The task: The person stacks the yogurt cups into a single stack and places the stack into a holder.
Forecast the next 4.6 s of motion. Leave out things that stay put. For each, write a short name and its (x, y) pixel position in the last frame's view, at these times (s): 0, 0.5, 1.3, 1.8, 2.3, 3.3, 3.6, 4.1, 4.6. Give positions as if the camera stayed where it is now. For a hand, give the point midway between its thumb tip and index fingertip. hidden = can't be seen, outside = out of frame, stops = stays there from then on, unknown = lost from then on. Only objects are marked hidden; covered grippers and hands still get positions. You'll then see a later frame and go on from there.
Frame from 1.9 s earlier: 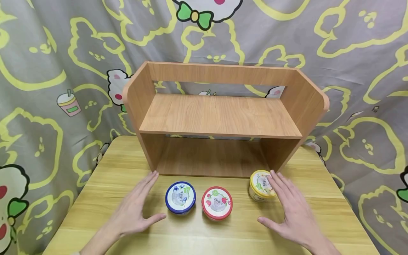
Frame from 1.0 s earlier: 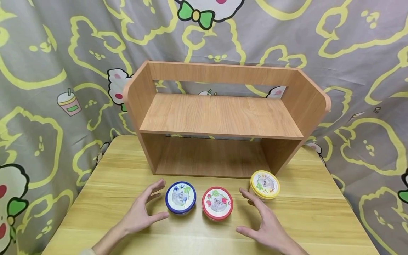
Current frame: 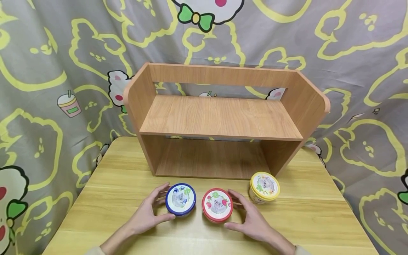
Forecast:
red-lidded yogurt cup: (217, 205) (217, 205) (217, 206) (219, 205) (219, 201) (212, 185) (209, 184) (199, 185) (191, 186)
right hand: (226, 209) (222, 209) (221, 209) (222, 208) (224, 204) (217, 187) (213, 186) (203, 187) (196, 188)

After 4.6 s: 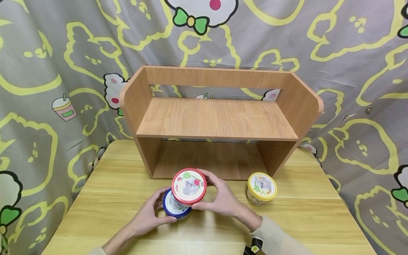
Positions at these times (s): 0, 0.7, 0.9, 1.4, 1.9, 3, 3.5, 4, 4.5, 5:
red-lidded yogurt cup: (189, 188) (182, 190) (181, 191) stops
right hand: (194, 189) (186, 191) (185, 191) (184, 191) (183, 192) (201, 195) (219, 198) (240, 195) (257, 192) (269, 189)

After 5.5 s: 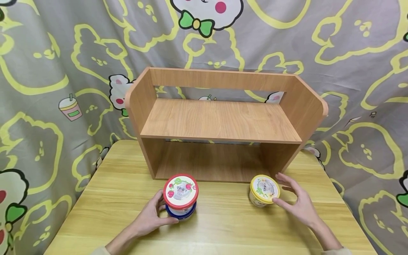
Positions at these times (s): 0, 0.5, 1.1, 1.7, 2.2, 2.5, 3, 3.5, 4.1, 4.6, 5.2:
yellow-lidded yogurt cup: (264, 191) (264, 191) (265, 190) (263, 190) (261, 189) (258, 188) (251, 186) (241, 184) (230, 181) (221, 176) (210, 173)
right hand: (277, 189) (276, 191) (273, 192) (270, 192) (267, 191) (264, 190) (256, 187) (247, 185) (236, 181) (228, 177) (216, 174)

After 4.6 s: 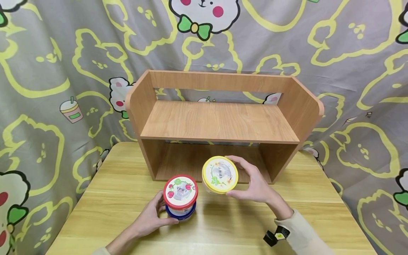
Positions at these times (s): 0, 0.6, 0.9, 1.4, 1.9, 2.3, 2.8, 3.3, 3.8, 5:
yellow-lidded yogurt cup: (220, 176) (208, 172) (202, 174) (194, 175) (188, 177) (182, 180) stops
right hand: (226, 177) (215, 174) (208, 174) (201, 174) (194, 177) (189, 179) (186, 176) (186, 176) (189, 174) (212, 186)

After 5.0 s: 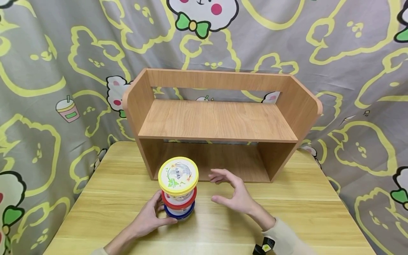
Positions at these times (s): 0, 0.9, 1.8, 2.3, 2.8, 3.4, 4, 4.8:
left hand: (174, 205) (174, 205) (174, 205) (174, 205) (170, 206) (151, 193) (128, 164) (127, 132)
right hand: (211, 186) (193, 198) (186, 205) stops

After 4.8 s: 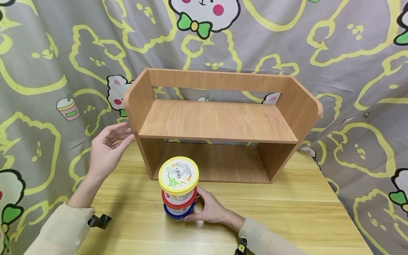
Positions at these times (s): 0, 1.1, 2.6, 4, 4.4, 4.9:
blue-lidded yogurt cup: (179, 212) (179, 211) (179, 213) (196, 205) (204, 198) (215, 187)
red-lidded yogurt cup: (179, 203) (179, 202) (181, 202) (200, 193) (210, 183) (220, 171)
yellow-lidded yogurt cup: (178, 178) (179, 177) (182, 176) (204, 167) (217, 156) (229, 142)
left hand: (128, 131) (131, 123) stops
right hand: (184, 205) (184, 205) (182, 206) (201, 200) (209, 194) (221, 184)

